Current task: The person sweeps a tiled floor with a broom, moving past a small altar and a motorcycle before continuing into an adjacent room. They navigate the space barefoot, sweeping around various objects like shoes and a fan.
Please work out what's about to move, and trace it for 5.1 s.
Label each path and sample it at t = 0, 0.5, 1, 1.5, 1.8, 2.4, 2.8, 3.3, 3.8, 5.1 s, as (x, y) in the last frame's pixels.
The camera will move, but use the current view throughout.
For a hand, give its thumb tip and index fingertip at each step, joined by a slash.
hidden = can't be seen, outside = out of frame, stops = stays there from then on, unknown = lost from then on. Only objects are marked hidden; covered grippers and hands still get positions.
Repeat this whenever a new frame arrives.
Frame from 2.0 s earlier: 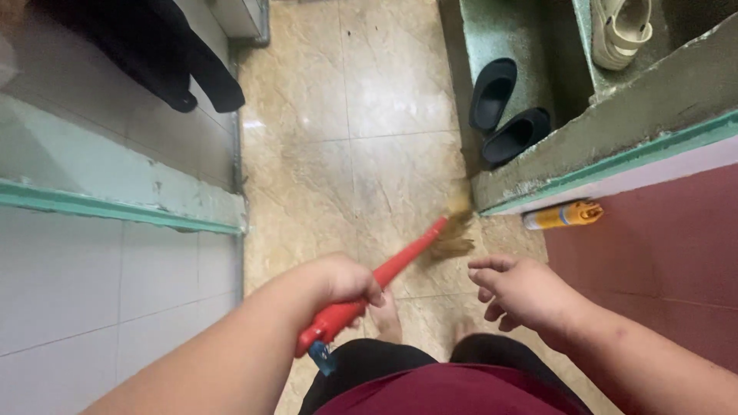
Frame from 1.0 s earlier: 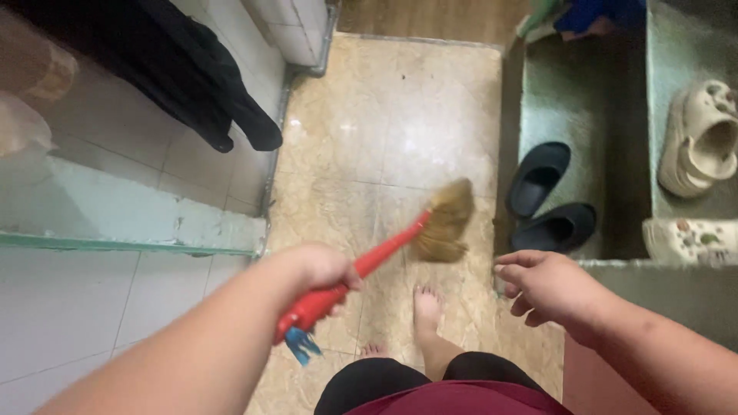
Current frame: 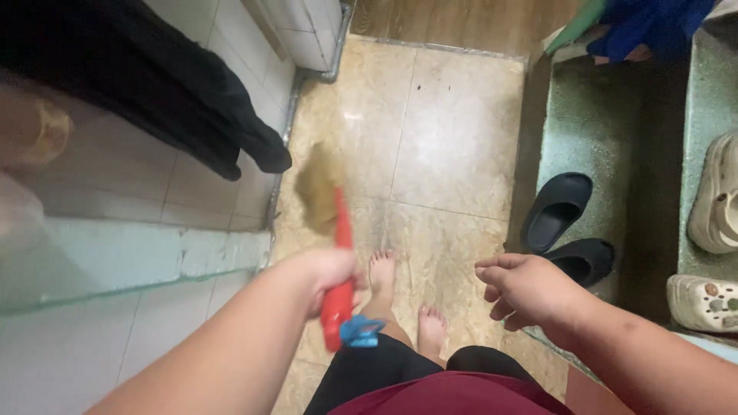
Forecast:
red-handled straw broom: (344, 225) (275, 140) (334, 135) (334, 236) (424, 152) (416, 51) (283, 118) (307, 61) outside outside
left hand: (356, 278)/(354, 278) (290, 197)/(282, 193) (321, 181)/(317, 185) (377, 275)/(370, 279) (465, 186)/(470, 198) (440, 82)/(432, 99) (317, 169)/(314, 170) (294, 101)/(288, 111) (341, 23)/(332, 36) outside
right hand: (477, 267)/(474, 275) (456, 216)/(456, 228) (459, 199)/(460, 209) (490, 173)/(487, 183) (507, 183)/(504, 194) (515, 162)/(511, 173) (443, 124)/(443, 139) (440, 111)/(443, 127) (454, 53)/(455, 71) outside

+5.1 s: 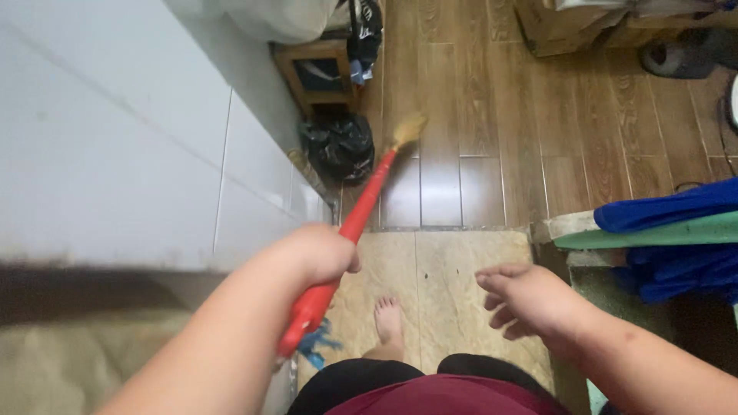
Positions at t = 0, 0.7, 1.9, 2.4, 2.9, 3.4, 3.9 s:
red-handled straw broom: (366, 204) (401, 105) outside outside outside outside outside
left hand: (352, 264)/(342, 267) (391, 150)/(380, 153) (461, 16)/(452, 25) outside outside outside outside
right hand: (481, 277)/(477, 283) (488, 154)/(482, 168) (591, 6)/(580, 22) outside outside outside/(564, 9) (606, 17)/(591, 28)

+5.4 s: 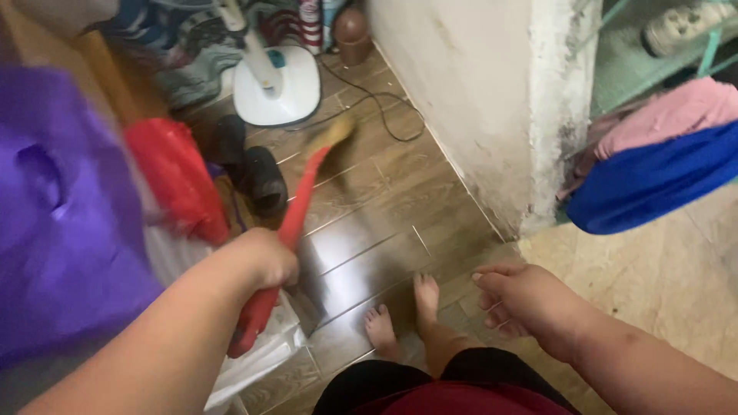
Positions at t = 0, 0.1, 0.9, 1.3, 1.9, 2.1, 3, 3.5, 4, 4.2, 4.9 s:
red-handled straw broom: (297, 210) (298, 215) (379, 124) (396, 155) (370, 182) (416, 226) (422, 313) (547, 371) outside outside (556, 394)
left hand: (297, 280)/(288, 272) (303, 277)/(294, 272) (362, 169)/(354, 169) (360, 200)/(354, 191) (326, 219)/(326, 213) (374, 266)/(363, 262) (384, 346)/(377, 339) (524, 393)/(510, 385) outside outside/(423, 391) (512, 376)/(498, 348)
right hand: (475, 277)/(471, 283) (475, 274)/(471, 281) (523, 200)/(515, 214) (476, 204)/(467, 217) (450, 263)/(442, 270) (461, 309)/(451, 314) outside outside outside outside outside

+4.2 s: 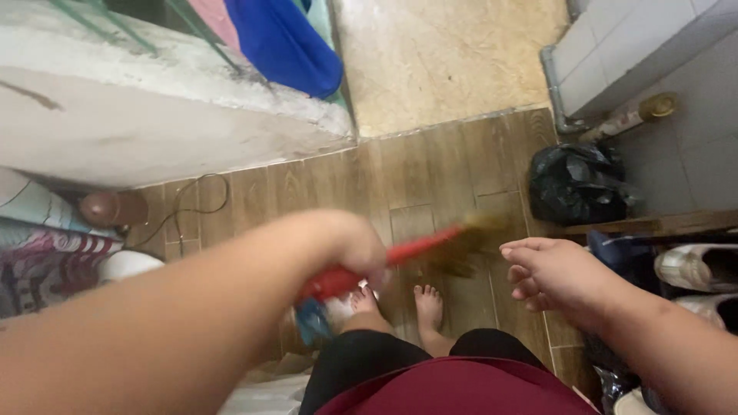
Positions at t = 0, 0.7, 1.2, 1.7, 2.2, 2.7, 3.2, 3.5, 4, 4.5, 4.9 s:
red-handled straw broom: (409, 249) (404, 175) outside outside outside outside outside outside outside outside outside
left hand: (380, 289)/(363, 286) (367, 208)/(357, 205) (357, 5)/(347, 36) outside outside outside outside outside outside outside outside
right hand: (505, 249)/(500, 255) (483, 189)/(481, 200) (485, 48)/(473, 68) outside outside outside outside outside outside outside outside

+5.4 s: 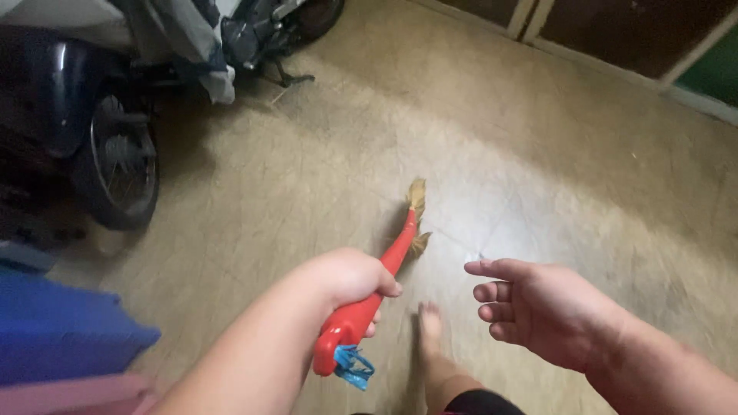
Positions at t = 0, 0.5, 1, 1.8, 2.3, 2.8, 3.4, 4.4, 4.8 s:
red-handled straw broom: (397, 250) (385, 59) outside (326, 14) (329, 13) (316, 43) (327, 52) outside outside
left hand: (387, 301)/(374, 316) (374, 76)/(378, 89) outside (351, 28)/(350, 33) (351, 24)/(351, 31) (340, 57)/(341, 66) (345, 74)/(341, 82) (333, 13)/(327, 20) (378, 14)/(372, 19)
right hand: (483, 263)/(466, 276) (457, 104)/(445, 120) (421, 10)/(411, 25) outside outside outside outside outside outside

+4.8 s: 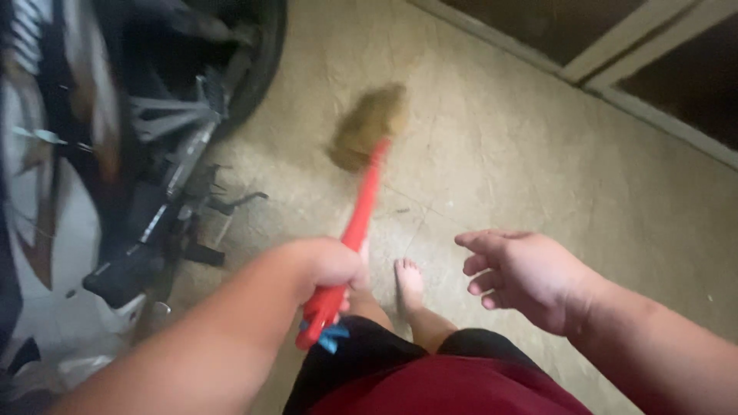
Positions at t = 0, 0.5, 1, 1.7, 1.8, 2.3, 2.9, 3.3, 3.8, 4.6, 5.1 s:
red-handled straw broom: (363, 207) (280, 143) (325, 141) (300, 15) outside outside (398, 45) (429, 60) (354, 176) (431, 191) (445, 170)
left hand: (362, 283)/(351, 286) (286, 202)/(276, 209) (284, 186)/(275, 194) (288, 55)/(280, 68) (280, 14)/(272, 30) (355, 3)/(353, 20) (374, 99)/(362, 118) outside/(396, 25) (386, 51)/(378, 71) (431, 110)/(420, 122) (513, 16)/(494, 34)
right hand: (473, 239)/(456, 246) (449, 230)/(434, 236) (377, 182)/(367, 191) (407, 81)/(396, 98) (417, 56)/(404, 77) (434, 14)/(418, 36) (408, 12)/(377, 33) (397, 93)/(388, 106) (327, 213)/(329, 214) (373, 232)/(404, 232) (407, 197)/(406, 204)

